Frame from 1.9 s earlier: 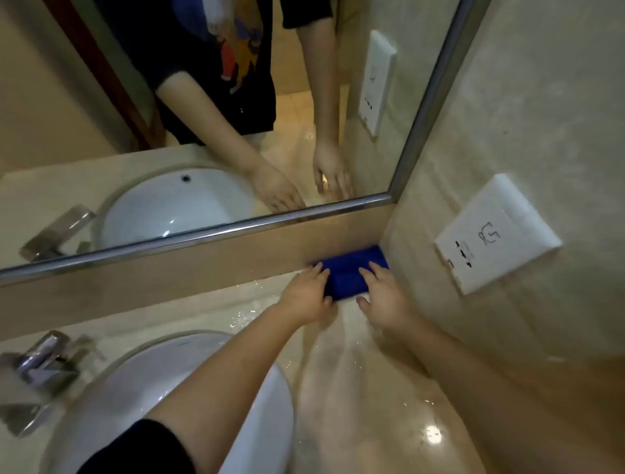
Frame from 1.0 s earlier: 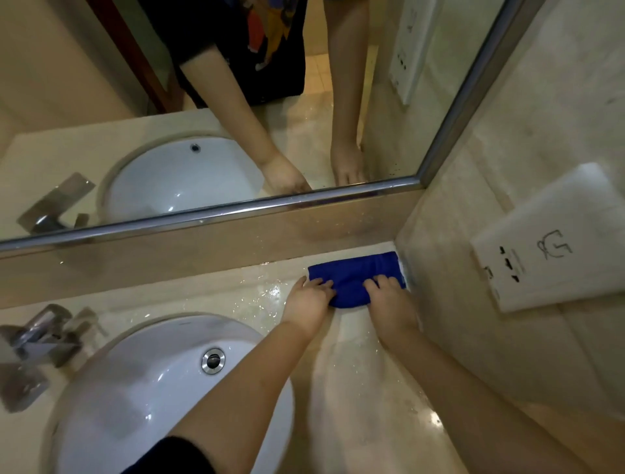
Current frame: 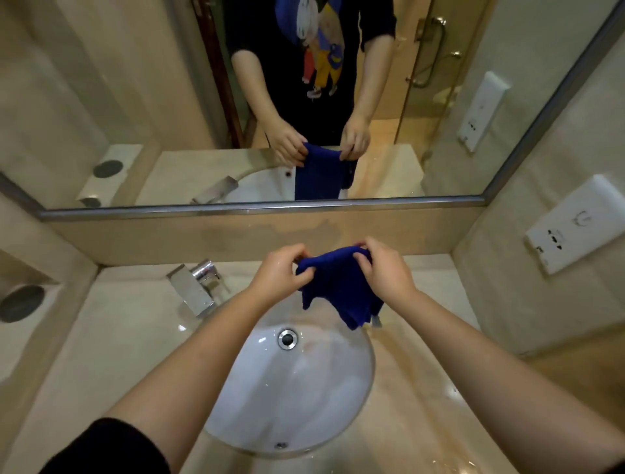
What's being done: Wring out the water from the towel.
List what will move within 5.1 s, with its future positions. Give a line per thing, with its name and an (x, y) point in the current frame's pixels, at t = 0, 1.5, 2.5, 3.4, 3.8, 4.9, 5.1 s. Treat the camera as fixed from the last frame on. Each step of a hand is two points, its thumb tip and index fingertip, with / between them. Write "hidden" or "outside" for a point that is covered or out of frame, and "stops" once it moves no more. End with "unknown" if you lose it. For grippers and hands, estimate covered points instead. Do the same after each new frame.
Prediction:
blue towel: (340, 283) (250, 311) (281, 284) (280, 290) (291, 292) (278, 317) (292, 302)
left hand: (308, 271)/(307, 269) (240, 243)/(224, 237) (260, 229)/(267, 244) (228, 272)/(247, 267) (271, 317)/(267, 310) (231, 317)/(250, 298) (257, 310)/(269, 298)
right hand: (356, 251)/(355, 245) (242, 259)/(204, 299) (274, 311)/(285, 294) (293, 324)/(293, 285) (341, 287)/(323, 279) (295, 342)/(290, 314) (320, 305)/(315, 288)

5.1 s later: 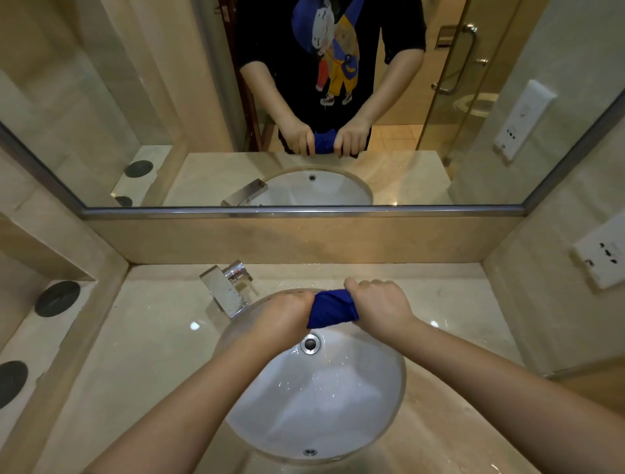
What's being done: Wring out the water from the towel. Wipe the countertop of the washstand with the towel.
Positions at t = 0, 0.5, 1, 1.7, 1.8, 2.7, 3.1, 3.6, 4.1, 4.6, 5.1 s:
blue towel: (332, 308) (332, 327) (346, 336) (425, 336) (433, 329) (452, 299) (452, 301) (462, 295) (480, 340) (510, 400) (544, 454)
left hand: (298, 314)/(309, 303) (316, 358)/(317, 350) (335, 356)/(333, 323) (396, 309)/(398, 308) (407, 302)/(410, 299) (440, 320)/(441, 311) (444, 301)/(435, 286) (462, 297)/(461, 274) (480, 345)/(480, 319) (508, 405)/(514, 374) (542, 461)/(552, 426)
right hand: (360, 311)/(356, 294) (373, 323)/(357, 313) (380, 338)/(376, 315) (450, 344)/(435, 322) (462, 329)/(447, 313) (474, 341)/(464, 331) (442, 293)/(447, 272) (459, 293)/(466, 273) (478, 339)/(490, 318) (509, 403)/(521, 379) (546, 459)/(562, 434)

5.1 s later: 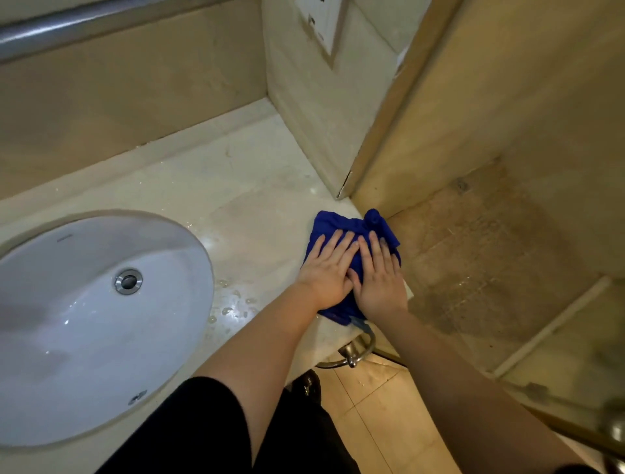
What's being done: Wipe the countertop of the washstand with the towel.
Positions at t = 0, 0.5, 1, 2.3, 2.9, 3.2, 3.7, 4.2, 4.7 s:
blue towel: (353, 264) (356, 300) (256, 348) (264, 230) (262, 163) (260, 183) (262, 268) (246, 328) (130, 243)
left hand: (351, 271)/(356, 236) (349, 314)/(352, 280) (242, 372)/(248, 333) (236, 242)/(232, 209) (235, 179)/(233, 148) (224, 199)/(225, 173) (214, 280)/(225, 268) (194, 321)/(198, 314) (45, 186)/(60, 181)
right hand: (353, 268)/(366, 238) (353, 311)/(367, 278) (246, 365)/(267, 324) (241, 228)/(259, 196) (240, 163)/(251, 133) (246, 192)/(254, 162) (253, 288)/(267, 262) (252, 287)/(260, 277) (167, 152)/(217, 157)

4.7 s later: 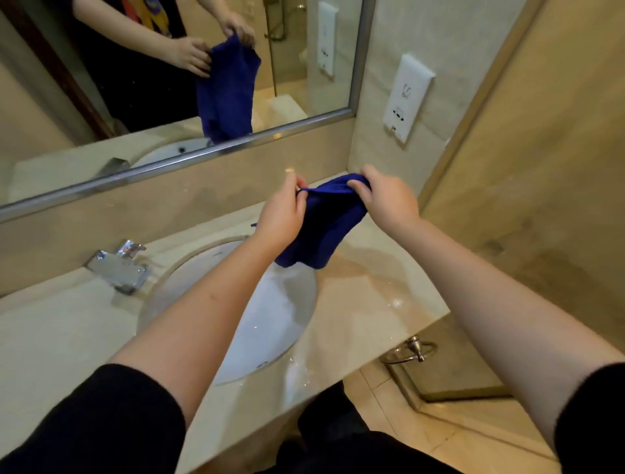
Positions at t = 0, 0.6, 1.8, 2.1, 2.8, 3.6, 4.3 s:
blue towel: (323, 220) (328, 236) (373, 255) (372, 258) (351, 331) (367, 321) (351, 243)
left hand: (301, 191)/(303, 190) (299, 171)/(299, 175) (360, 248)/(357, 230) (361, 272)/(359, 245) (334, 347)/(336, 316) (353, 338)/(356, 308) (336, 251)/(338, 230)
right hand: (353, 177)/(366, 182) (370, 191)/(368, 184) (396, 252)/(398, 241) (376, 272)/(389, 246) (351, 349)/(370, 320) (371, 336)/(387, 306) (349, 252)/(364, 230)

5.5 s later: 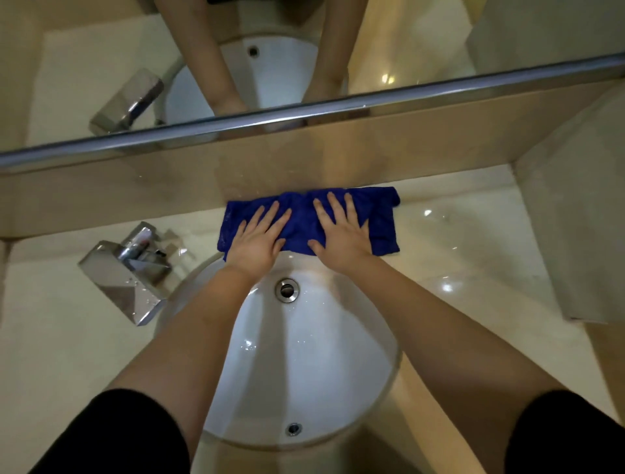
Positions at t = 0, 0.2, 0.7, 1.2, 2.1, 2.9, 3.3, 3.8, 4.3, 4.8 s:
blue towel: (308, 222) (278, 226) (332, 240) (434, 227) (440, 298) (366, 468) outside outside outside outside
left hand: (281, 236)/(286, 206) (254, 242)/(257, 213) (313, 248)/(316, 221) (415, 232)/(421, 205) (412, 308)/(426, 282) (323, 463)/(341, 433) outside/(245, 458) outside outside outside
right hand: (308, 238)/(319, 197) (286, 246)/(289, 203) (349, 259)/(352, 219) (449, 246)/(461, 209) (452, 318)/(465, 278) outside/(390, 442) outside/(290, 455) outside/(204, 462) outside outside

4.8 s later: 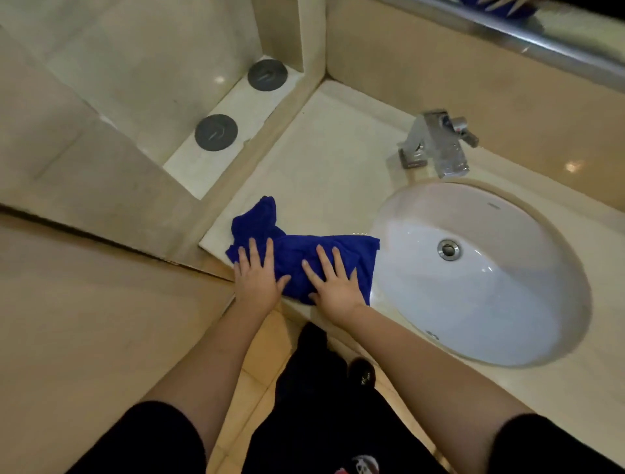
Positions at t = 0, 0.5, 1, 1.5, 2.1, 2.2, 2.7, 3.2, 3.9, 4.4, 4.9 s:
blue towel: (298, 259) (314, 194) (352, 138) (371, 134) (386, 187) (380, 191) (364, 148) (352, 119) (312, 165) (321, 202) (363, 236)
left hand: (290, 273)/(266, 238) (303, 206)/(296, 171) (342, 148)/(343, 116) (354, 140)/(372, 113) (379, 210)/(395, 189) (373, 215)/(384, 194) (347, 157)/(363, 136) (330, 118)/(335, 97) (291, 190)/(284, 173) (305, 236)/(303, 216) (357, 266)/(361, 245)
right hand: (310, 293)/(305, 259) (316, 225)/(321, 195) (346, 166)/(359, 142) (352, 156)/(372, 136) (401, 227)/(398, 224) (398, 229)/(392, 224) (349, 192)/(361, 163) (345, 150)/(344, 123) (311, 197)/(306, 180) (341, 235)/(328, 234) (402, 275)/(391, 267)

